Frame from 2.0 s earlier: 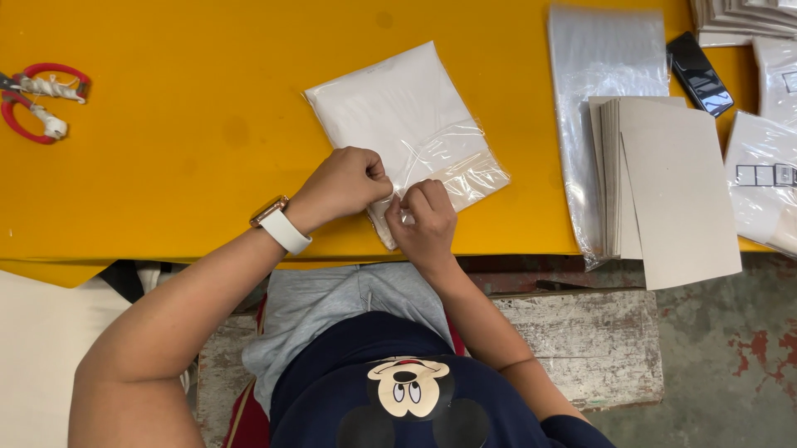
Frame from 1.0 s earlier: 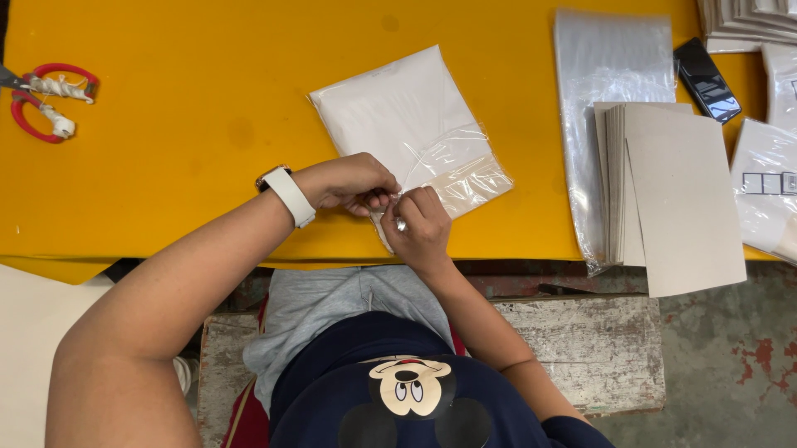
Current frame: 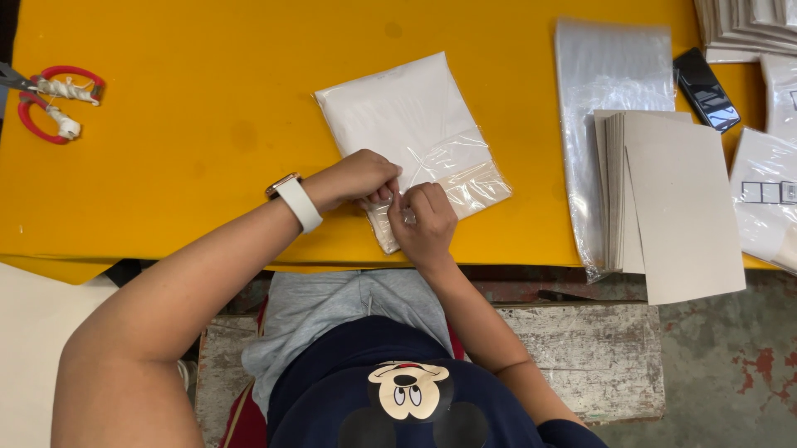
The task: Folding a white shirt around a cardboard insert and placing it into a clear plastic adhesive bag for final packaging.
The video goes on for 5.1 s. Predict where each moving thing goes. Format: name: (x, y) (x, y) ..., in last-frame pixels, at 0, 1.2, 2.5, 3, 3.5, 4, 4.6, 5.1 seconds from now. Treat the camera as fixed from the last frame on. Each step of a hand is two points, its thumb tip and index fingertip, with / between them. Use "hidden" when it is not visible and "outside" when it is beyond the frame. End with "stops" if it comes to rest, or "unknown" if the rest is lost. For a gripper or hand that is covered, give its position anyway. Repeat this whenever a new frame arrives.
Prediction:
folded white shirt in clear plastic bag: (412, 147) (411, 151) (415, 104) stops
left hand: (400, 176)/(395, 195) (396, 146)/(398, 124) (401, 82)/(390, 85) (483, 218)/(505, 203) stops
right hand: (400, 193)/(404, 210) (471, 141)/(460, 126) (531, 247)/(525, 242) (502, 234)/(506, 228) (500, 230)/(505, 228) (515, 229)/(518, 226) (509, 233)/(515, 233) (503, 235)/(508, 231)

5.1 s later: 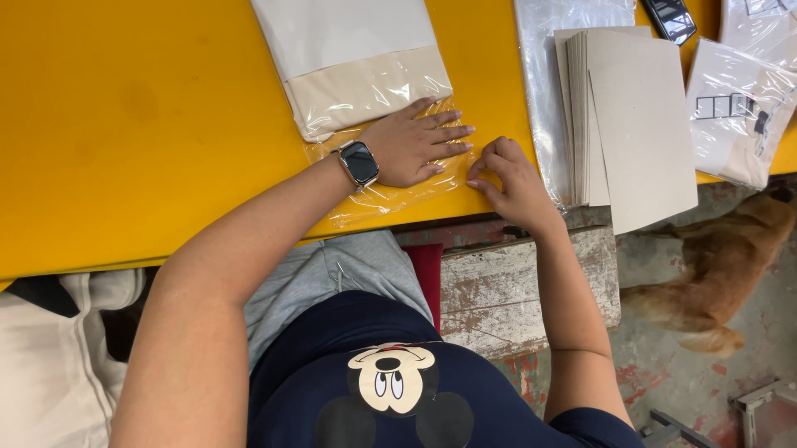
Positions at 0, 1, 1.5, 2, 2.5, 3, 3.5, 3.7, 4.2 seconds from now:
left hand: (443, 169)/(468, 149) (443, 173)/(448, 153) (421, 172)/(444, 143) (421, 174)/(444, 144) (421, 174)/(444, 145) (422, 173)/(444, 144) (422, 173)/(444, 144) (422, 174)/(445, 145) (425, 189)/(440, 158)
right hand: (468, 182)/(472, 177) (383, 218)/(382, 213) (382, 232)/(385, 238) (402, 238)/(401, 239) (395, 225)/(384, 230) (367, 227)/(373, 226) (361, 230)/(369, 233) (356, 246)/(369, 235) (460, 187)/(466, 175)

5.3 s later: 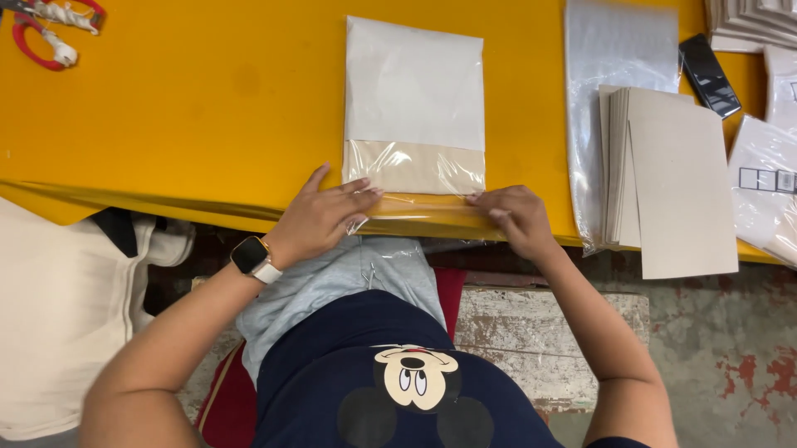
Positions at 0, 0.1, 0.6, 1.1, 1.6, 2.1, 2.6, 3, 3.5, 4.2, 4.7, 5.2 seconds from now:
folded white shirt in clear plastic bag: (415, 115) (414, 115) (412, 108) (414, 106) stops
left hand: (365, 217)/(381, 196) (356, 189)/(374, 178) (336, 116)/(340, 119) (339, 112)/(343, 116) (385, 119)/(385, 108) (386, 125)/(386, 94) stops
right hand: (487, 212)/(470, 206) (498, 189)/(480, 191) (489, 134)/(476, 144) (489, 130)/(479, 133) (483, 128)/(477, 132) (483, 112)/(476, 121) (503, 99)/(491, 103) (477, 112)/(475, 118) (478, 109)/(470, 115) (484, 113)/(474, 109) (495, 90)/(484, 111) (475, 110)/(478, 109)

